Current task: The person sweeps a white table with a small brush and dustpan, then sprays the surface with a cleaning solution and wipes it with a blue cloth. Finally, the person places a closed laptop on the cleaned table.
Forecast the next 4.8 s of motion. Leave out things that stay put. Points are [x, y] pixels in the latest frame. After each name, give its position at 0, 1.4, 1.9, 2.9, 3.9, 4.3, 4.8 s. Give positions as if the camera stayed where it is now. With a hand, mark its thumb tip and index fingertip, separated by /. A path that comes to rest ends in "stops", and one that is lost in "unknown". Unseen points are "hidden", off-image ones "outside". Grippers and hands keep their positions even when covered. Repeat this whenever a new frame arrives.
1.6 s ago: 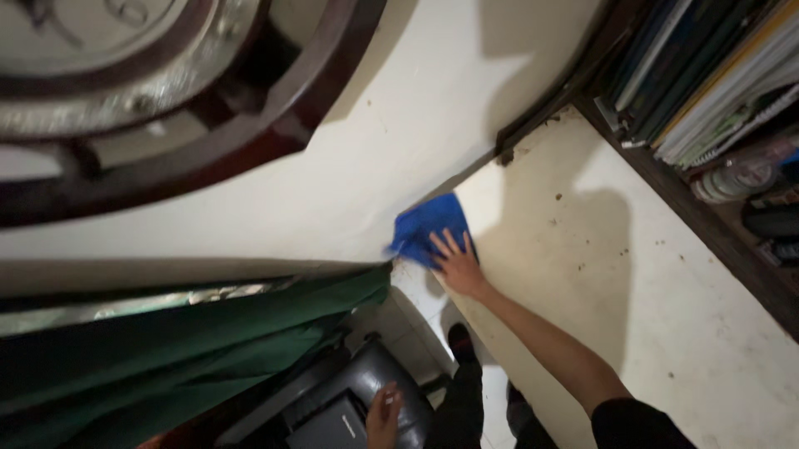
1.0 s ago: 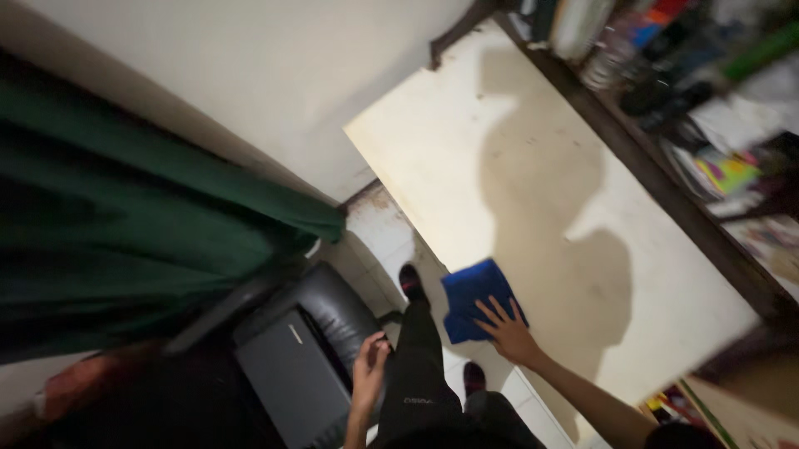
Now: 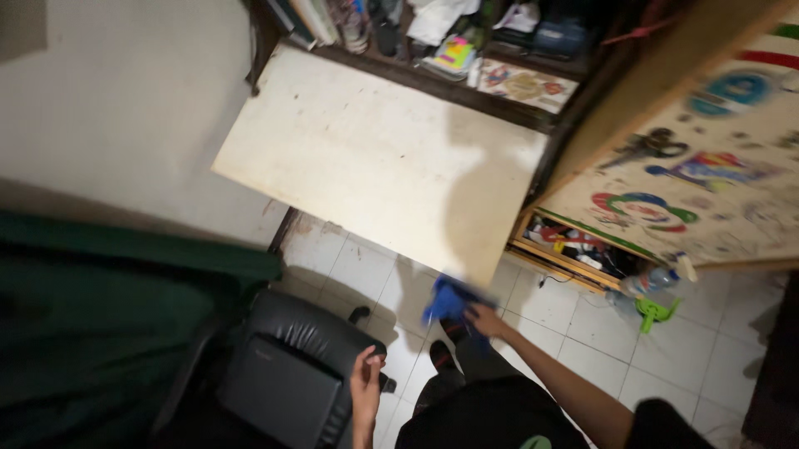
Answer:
blue cloth: [453, 301] [762, 283] [703, 275] [699, 257] [699, 257] [699, 257] hidden
left hand: [377, 356]/[374, 345] [712, 282]/[737, 264] [672, 285]/[690, 267] [664, 328]/[637, 303] [389, 307]/[388, 287] [375, 208]/[390, 189] [374, 186]/[371, 177]
right hand: [467, 308]/[465, 295] [783, 305]/[791, 285] [710, 302]/[734, 276] [646, 318]/[634, 310] [528, 248]/[500, 236] [523, 164]/[499, 156] [471, 133]/[456, 132]

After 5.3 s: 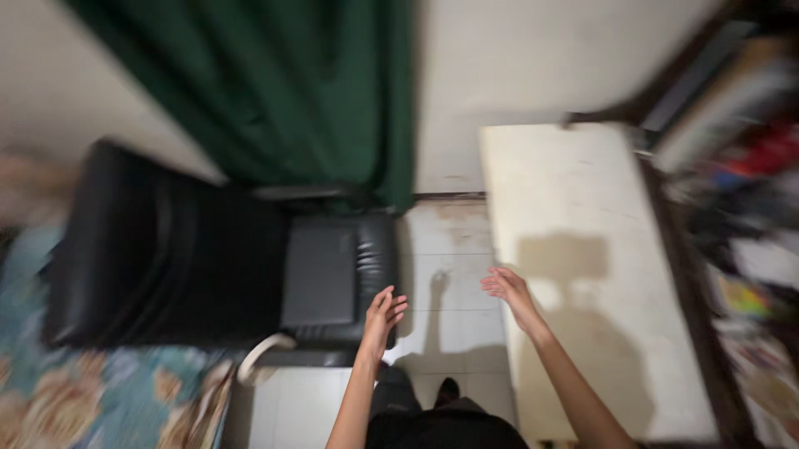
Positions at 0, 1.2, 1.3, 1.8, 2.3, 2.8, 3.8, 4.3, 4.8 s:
closed black Lenovo laptop: [320, 274] [322, 247] [325, 246] [323, 241] [341, 252] [375, 241] [606, 297] [622, 234] [630, 184]
left hand: [388, 295]/[394, 288] [315, 300]/[320, 309] [315, 298]/[321, 308] [311, 286]/[316, 300] [324, 296]/[327, 307] [326, 274]/[322, 284] [559, 230]/[546, 230] [625, 177]/[603, 177] [633, 148]/[615, 139]
right hand: [496, 275]/[489, 273] [327, 202]/[330, 184] [326, 201]/[329, 184] [319, 203]/[325, 194] [340, 209]/[346, 198] [410, 191]/[414, 202] [664, 355]/[654, 355] [624, 295]/[624, 303] [624, 236]/[624, 244]

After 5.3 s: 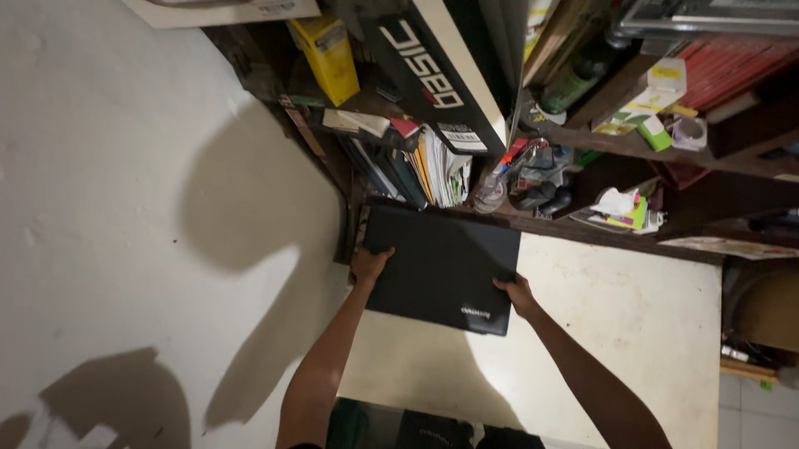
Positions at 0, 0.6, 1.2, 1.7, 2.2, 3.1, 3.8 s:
left hand: [393, 249]/[366, 241] [385, 281]/[354, 284] [392, 298]/[397, 303] [426, 301]/[436, 309] [428, 299]/[439, 306] [571, 406]/[552, 376] outside
right hand: [494, 280]/[496, 272] [487, 291]/[498, 290] [479, 305]/[491, 297] [478, 302]/[489, 296] [477, 301]/[489, 296] [550, 384]/[516, 386] [655, 435]/[642, 411]

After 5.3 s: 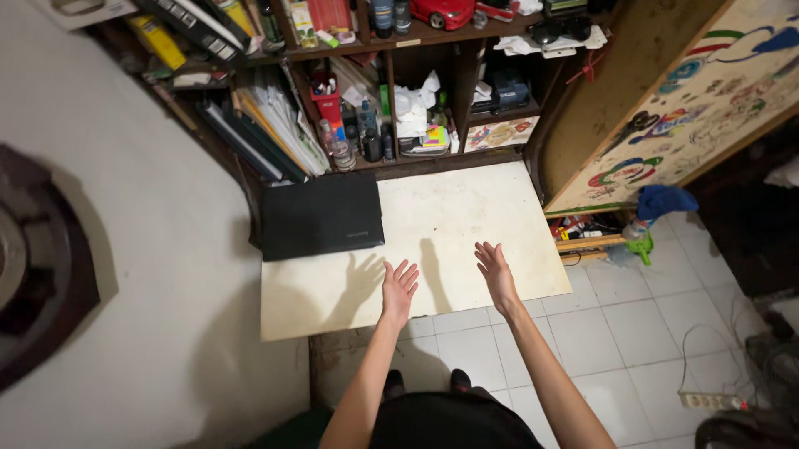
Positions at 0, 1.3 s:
left hand: [383, 263]/[407, 260] [360, 290]/[391, 279]
right hand: [499, 244]/[483, 242] [497, 251]/[470, 259]

